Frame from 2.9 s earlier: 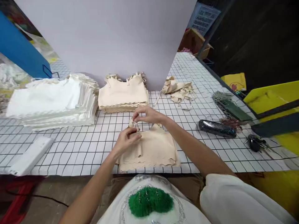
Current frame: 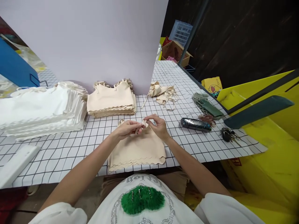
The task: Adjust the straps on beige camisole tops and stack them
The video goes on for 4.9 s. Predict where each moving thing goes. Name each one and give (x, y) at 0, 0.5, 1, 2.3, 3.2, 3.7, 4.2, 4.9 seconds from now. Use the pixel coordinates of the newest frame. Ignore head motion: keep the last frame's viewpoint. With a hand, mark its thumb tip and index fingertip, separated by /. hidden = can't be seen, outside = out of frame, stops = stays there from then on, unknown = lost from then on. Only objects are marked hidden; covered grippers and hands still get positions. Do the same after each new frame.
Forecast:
left hand: (144, 124)/(144, 128) (141, 129)/(140, 133) (140, 123)/(140, 125) (142, 129)/(140, 127) (147, 137)/(146, 138) stops
right hand: (148, 120)/(145, 120) (141, 128)/(136, 122) (148, 120)/(146, 123) (148, 118)/(148, 119) (148, 132)/(148, 134) (148, 132)/(147, 134) (148, 132)/(146, 134) (148, 133)/(148, 136)

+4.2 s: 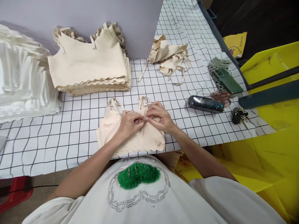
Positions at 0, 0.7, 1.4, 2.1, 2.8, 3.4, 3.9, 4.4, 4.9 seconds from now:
beige camisole top: hidden hidden hidden hidden hidden (177, 49) (174, 47) outside (90, 115)
left hand: (145, 119)/(143, 122) (146, 119)/(143, 123) (145, 120)/(143, 124) (143, 129)/(142, 113) (98, 138)/(87, 127) unknown
right hand: (146, 117)/(144, 119) (146, 117)/(146, 121) (149, 118)/(150, 123) (146, 117)/(139, 103) (186, 93)/(181, 86) (203, 8)/(192, 19) (184, 32)/(182, 44) unknown

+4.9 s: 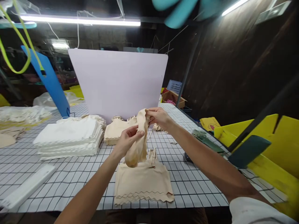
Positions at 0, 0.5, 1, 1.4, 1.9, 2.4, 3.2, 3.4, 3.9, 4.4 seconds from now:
beige camisole top: (138, 140) (130, 136) (131, 143) (134, 137) (129, 141) (134, 139) (136, 131) (140, 135) (129, 137) (132, 128)
left hand: (145, 131)/(144, 127) (122, 128)/(123, 131) (131, 141)/(130, 138) (117, 138)/(118, 134) (130, 126)/(132, 125) (125, 122)/(122, 126) (123, 119)/(119, 123) (137, 120)/(133, 122) (132, 130)/(128, 129) (122, 119)/(115, 123)
right hand: (142, 112)/(144, 116) (136, 116)/(138, 119) (124, 122)/(126, 125) (140, 124)/(141, 127) (133, 133)/(135, 135) (147, 134)/(152, 136) (160, 114)/(160, 118) (145, 124)/(140, 118) (134, 123)/(135, 123) (144, 115)/(148, 117)

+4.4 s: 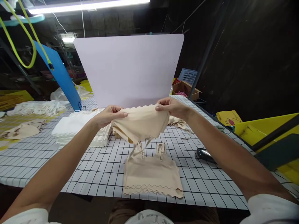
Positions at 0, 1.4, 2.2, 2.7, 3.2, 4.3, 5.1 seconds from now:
beige camisole top: (140, 123) (153, 130) (152, 169) (148, 172) (148, 175) (145, 170) (150, 172)
left hand: (128, 114)/(122, 118) (135, 129)/(133, 124) (127, 172)/(134, 175) (128, 146)/(134, 145) (132, 143)/(132, 145) (133, 149)/(133, 148) (136, 162)/(139, 160)
right hand: (154, 109)/(158, 112) (172, 133)/(174, 129) (178, 181)/(174, 182) (155, 161)/(152, 159) (134, 145)/(134, 146) (132, 146)/(133, 149) (144, 153)/(141, 154)

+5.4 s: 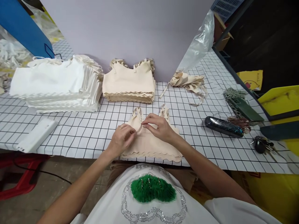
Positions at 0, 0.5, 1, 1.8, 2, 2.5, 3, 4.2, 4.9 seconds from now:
beige camisole top: (149, 143) (150, 144) (150, 144) (151, 142) (151, 142) (150, 143) (154, 140) (153, 140) (157, 141)
left hand: (136, 132)/(137, 134) (134, 123)/(141, 124) (139, 123)/(139, 125) (141, 131)/(138, 130) (141, 130)/(139, 131) (140, 130)/(138, 132) (140, 130)/(137, 132) (163, 109)/(160, 107) (172, 107)/(160, 117)
right hand: (143, 124)/(139, 126) (134, 119)/(140, 125) (135, 127)/(133, 126) (144, 123)/(145, 127) (143, 124)/(144, 129) (139, 125)/(141, 130) (130, 106)/(135, 111) (163, 103)/(165, 103) (167, 108)/(167, 110)

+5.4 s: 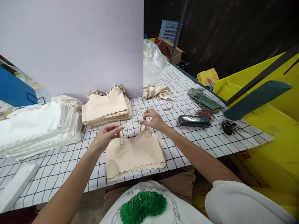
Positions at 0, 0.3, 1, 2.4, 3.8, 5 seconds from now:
left hand: (124, 127)/(123, 129) (129, 114)/(125, 117) (138, 122)/(138, 120) (142, 142)/(141, 144) (144, 144)/(141, 147) (143, 145)/(140, 147)
right hand: (138, 122)/(144, 123) (142, 121)/(145, 120) (138, 120)/(139, 122) (144, 137)/(146, 141) (143, 139)/(146, 143) (135, 120)/(142, 122)

